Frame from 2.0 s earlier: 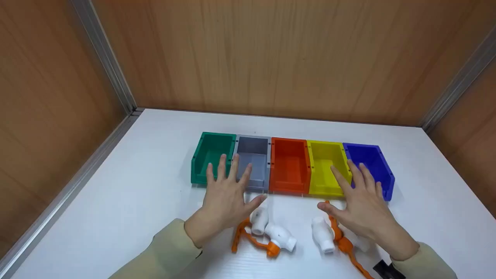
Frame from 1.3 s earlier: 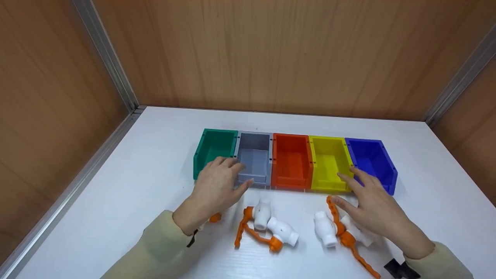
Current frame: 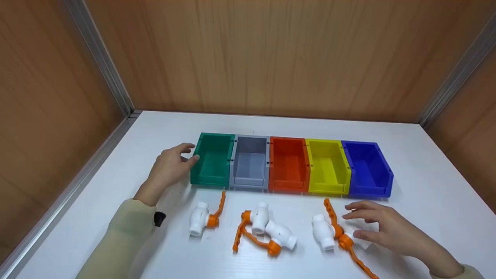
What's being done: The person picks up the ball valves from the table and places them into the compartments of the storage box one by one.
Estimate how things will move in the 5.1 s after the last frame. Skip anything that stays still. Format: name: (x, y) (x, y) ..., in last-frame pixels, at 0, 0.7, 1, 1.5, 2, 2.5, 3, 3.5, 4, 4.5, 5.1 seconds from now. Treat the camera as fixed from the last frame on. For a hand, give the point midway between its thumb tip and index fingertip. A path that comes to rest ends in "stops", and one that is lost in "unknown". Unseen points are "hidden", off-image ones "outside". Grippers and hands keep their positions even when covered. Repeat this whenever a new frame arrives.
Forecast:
white ball valve with orange handle: (354, 236) (354, 235) (354, 235) (356, 229) (362, 216) (369, 197) (373, 180) (377, 165) (377, 157) (369, 156) (364, 159)
right hand: (342, 228) (341, 239) (342, 238) (346, 234) (351, 221) (359, 201) (364, 180) (369, 164) (370, 154) (362, 153) (356, 159)

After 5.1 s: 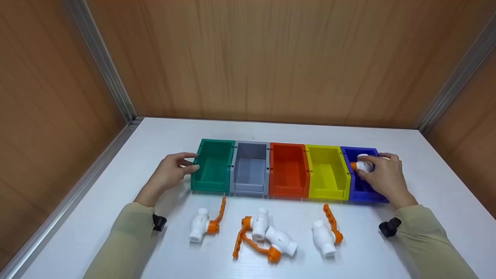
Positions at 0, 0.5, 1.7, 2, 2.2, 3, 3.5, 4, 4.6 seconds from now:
right hand: (355, 164) (353, 169) (365, 166) (358, 173) (352, 180) (316, 233) (311, 242) stops

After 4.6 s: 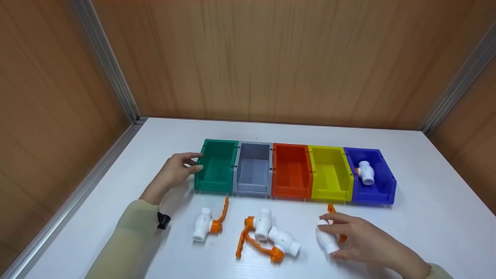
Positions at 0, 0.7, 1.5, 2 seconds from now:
white ball valve with orange handle: (329, 237) (331, 222) (332, 191) (331, 176)
right hand: (318, 243) (322, 227) (323, 196) (322, 180)

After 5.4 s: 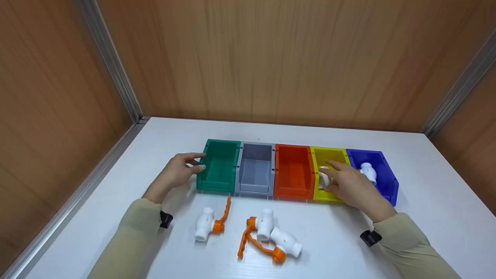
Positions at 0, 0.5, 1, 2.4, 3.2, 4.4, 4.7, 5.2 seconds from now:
white ball valve with orange handle: (285, 243) (285, 243) (285, 243) (285, 243) (288, 248) (288, 242) (286, 224) (290, 199)
right hand: (318, 180) (319, 182) (314, 190) (279, 257) (285, 260) (283, 253) (278, 234) (280, 206)

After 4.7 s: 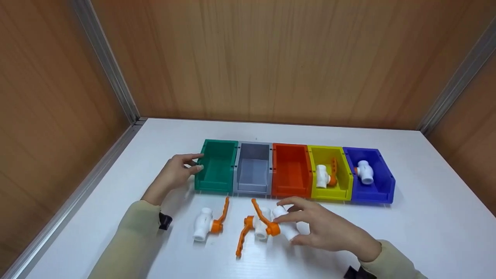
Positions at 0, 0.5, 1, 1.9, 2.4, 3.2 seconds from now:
white ball valve with orange handle: (284, 223) (288, 198) (291, 183) (293, 170) (291, 172) (291, 175)
right hand: (277, 233) (278, 205) (281, 188) (282, 175) (281, 176) (281, 182)

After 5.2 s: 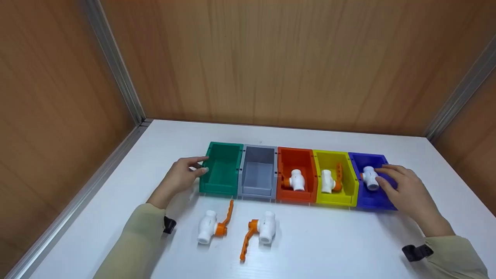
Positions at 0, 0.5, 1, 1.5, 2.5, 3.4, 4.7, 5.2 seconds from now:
white ball valve with orange handle: (266, 228) (266, 228) (266, 228) (266, 228) (266, 228) (266, 228) (264, 209) (262, 193)
left hand: (204, 163) (204, 163) (200, 163) (219, 172) (268, 222) (269, 228) (268, 208) (264, 193)
right hand: (373, 174) (389, 184) stops

